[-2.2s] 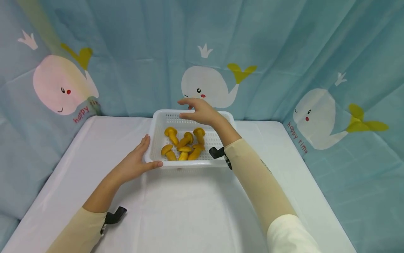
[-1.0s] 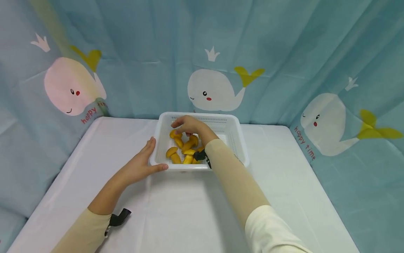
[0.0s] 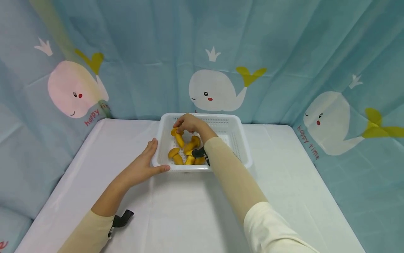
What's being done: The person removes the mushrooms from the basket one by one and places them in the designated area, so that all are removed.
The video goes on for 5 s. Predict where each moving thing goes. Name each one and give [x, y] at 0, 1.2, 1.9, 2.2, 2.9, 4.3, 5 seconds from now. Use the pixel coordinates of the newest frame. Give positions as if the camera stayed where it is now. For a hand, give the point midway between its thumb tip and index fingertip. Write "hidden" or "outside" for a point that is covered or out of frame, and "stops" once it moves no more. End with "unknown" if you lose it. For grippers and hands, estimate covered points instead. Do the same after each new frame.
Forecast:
yellow mushroom: [178, 138] [185, 129] [212, 139] [225, 145] [247, 146] [256, 148] [253, 146]
right hand: [170, 130] [177, 121] [207, 130] [220, 137] [243, 137] [252, 139] [248, 138]

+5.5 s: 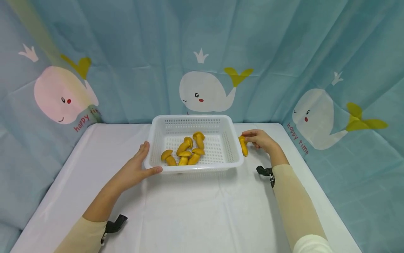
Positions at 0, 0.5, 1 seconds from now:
right hand: [240, 137] [241, 123] [218, 117]

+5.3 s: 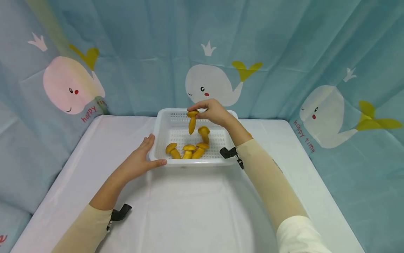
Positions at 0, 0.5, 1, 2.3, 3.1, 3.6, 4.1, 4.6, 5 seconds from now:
yellow mushroom: [193, 121] [209, 122] [236, 123] [263, 140] [259, 141] [259, 141] [259, 141] [259, 141] hidden
right hand: [188, 114] [205, 113] [233, 115] [259, 133] [257, 133] [260, 123] [249, 114] [228, 108] [212, 110]

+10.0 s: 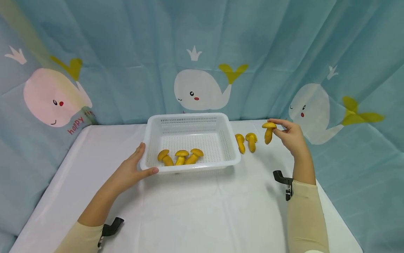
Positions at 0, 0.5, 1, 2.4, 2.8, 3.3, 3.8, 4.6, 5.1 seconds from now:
yellow mushroom: [269, 132] [270, 138] [270, 142] stops
right hand: [268, 124] [269, 131] [268, 136] [261, 131] [251, 127] [223, 127] [196, 135] [192, 144] [191, 151]

